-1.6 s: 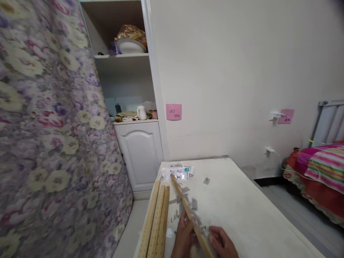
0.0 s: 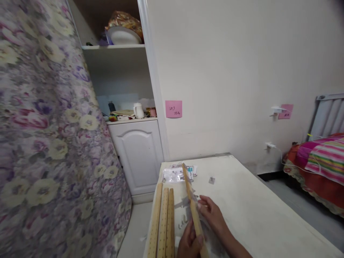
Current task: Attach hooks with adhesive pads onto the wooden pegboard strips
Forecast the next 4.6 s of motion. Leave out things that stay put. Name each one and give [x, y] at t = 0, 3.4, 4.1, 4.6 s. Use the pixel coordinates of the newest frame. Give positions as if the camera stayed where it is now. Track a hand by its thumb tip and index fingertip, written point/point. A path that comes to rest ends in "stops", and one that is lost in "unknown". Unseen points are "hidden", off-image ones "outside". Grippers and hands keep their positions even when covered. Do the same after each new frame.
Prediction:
wooden pegboard strip: [194, 211] hidden [156, 226] [155, 221]
right hand: [199, 205]/[199, 198] [203, 202]/[201, 195] [233, 225]/[230, 224] outside

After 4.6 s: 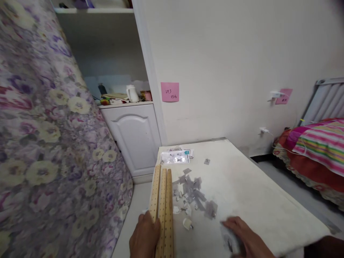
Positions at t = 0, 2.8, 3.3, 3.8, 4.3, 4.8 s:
wooden pegboard strip: [154, 197] [152, 209] stops
clear square adhesive pad: [207, 161] [197, 173] hidden hidden hidden hidden
right hand: [237, 255]/[224, 225] [200, 173]/[198, 174] [197, 187]/[190, 181] [225, 213]/[222, 210] [229, 217]/[225, 218] [233, 219]/[228, 220]

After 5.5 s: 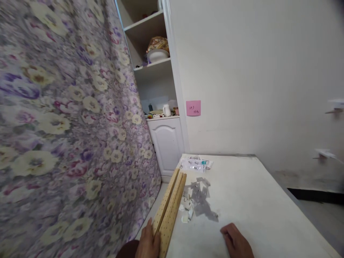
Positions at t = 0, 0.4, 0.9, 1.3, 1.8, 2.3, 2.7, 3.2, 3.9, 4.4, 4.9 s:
wooden pegboard strip: [175, 208] [175, 208] [175, 208] [175, 208] [175, 206] [175, 206] [174, 204] [228, 236] [229, 240] [231, 246] [232, 250]
left hand: [154, 232]/[151, 219] [153, 235]/[153, 224] [169, 242]/[170, 239] [166, 243]/[167, 235] [166, 239]/[166, 233] [171, 234]/[168, 231] [171, 230]/[169, 233] unknown
right hand: [226, 234]/[223, 235] [226, 235]/[223, 236] [227, 236]/[223, 236] [226, 236]/[223, 236] [226, 235]/[223, 236] [226, 234]/[223, 236] [226, 234]/[222, 235] [232, 249]/[227, 226] [243, 245]/[234, 234] [244, 257]/[237, 245] outside/[240, 252]

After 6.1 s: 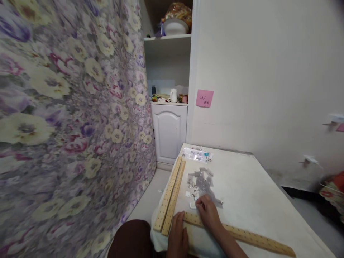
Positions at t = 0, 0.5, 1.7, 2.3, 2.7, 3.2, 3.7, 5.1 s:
white adhesive hook: [197, 204] [199, 223] [202, 232] [205, 234] [202, 236] [204, 239] [203, 247] [189, 218]
left hand: [182, 229]/[183, 214] [197, 231]/[199, 219] [203, 231]/[203, 230] [208, 239]/[204, 227] [205, 235]/[201, 233] [205, 236]/[201, 235] [206, 233]/[203, 237] [189, 219]/[189, 225]
right hand: [198, 205]/[197, 206] [205, 221]/[205, 221] [211, 236]/[210, 236] [213, 235]/[208, 233] [211, 238]/[207, 235] [207, 237]/[206, 239] [206, 241]/[206, 242] [195, 213]/[193, 216]

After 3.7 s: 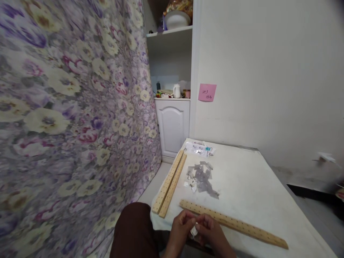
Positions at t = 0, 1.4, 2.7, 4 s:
white adhesive hook: [193, 230] [184, 205] stops
left hand: [196, 217]/[194, 221] [183, 205]/[183, 211] [184, 205]/[183, 211] [179, 202]/[182, 211]
right hand: [195, 224]/[197, 226] [190, 201]/[188, 203] [189, 204]/[186, 203] [195, 202]/[192, 201]

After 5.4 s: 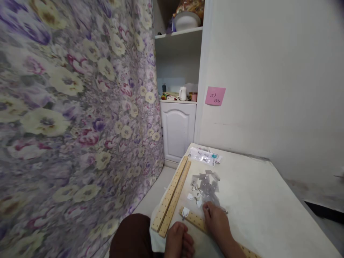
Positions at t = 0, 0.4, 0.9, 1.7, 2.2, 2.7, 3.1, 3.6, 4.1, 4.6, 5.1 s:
white adhesive hook: [199, 203] [199, 202] [207, 206] [222, 229] [212, 232] [202, 233] [200, 234] [205, 236] [211, 239] [213, 244] [210, 237]
white adhesive hook: hidden hidden hidden [209, 216] [209, 216] [208, 215] [208, 213] [231, 216] [235, 226] stops
left hand: [184, 222]/[186, 229] [185, 221]/[187, 231] [186, 222]/[187, 231] [219, 236]/[217, 233] [215, 234]/[213, 238] [204, 236]/[202, 238] [201, 238]/[199, 240] [206, 240]/[204, 240] [210, 242]/[209, 244] [215, 242]/[210, 247] [217, 245]/[212, 237]
right hand: [206, 208]/[204, 210] [201, 204]/[202, 207] [210, 206]/[210, 211] [229, 227]/[229, 239] [219, 235]/[217, 240] [216, 223]/[209, 218] [212, 217]/[209, 220] [234, 221]/[233, 224] [237, 228]/[232, 225] [218, 240]/[219, 246] [215, 239]/[218, 244]

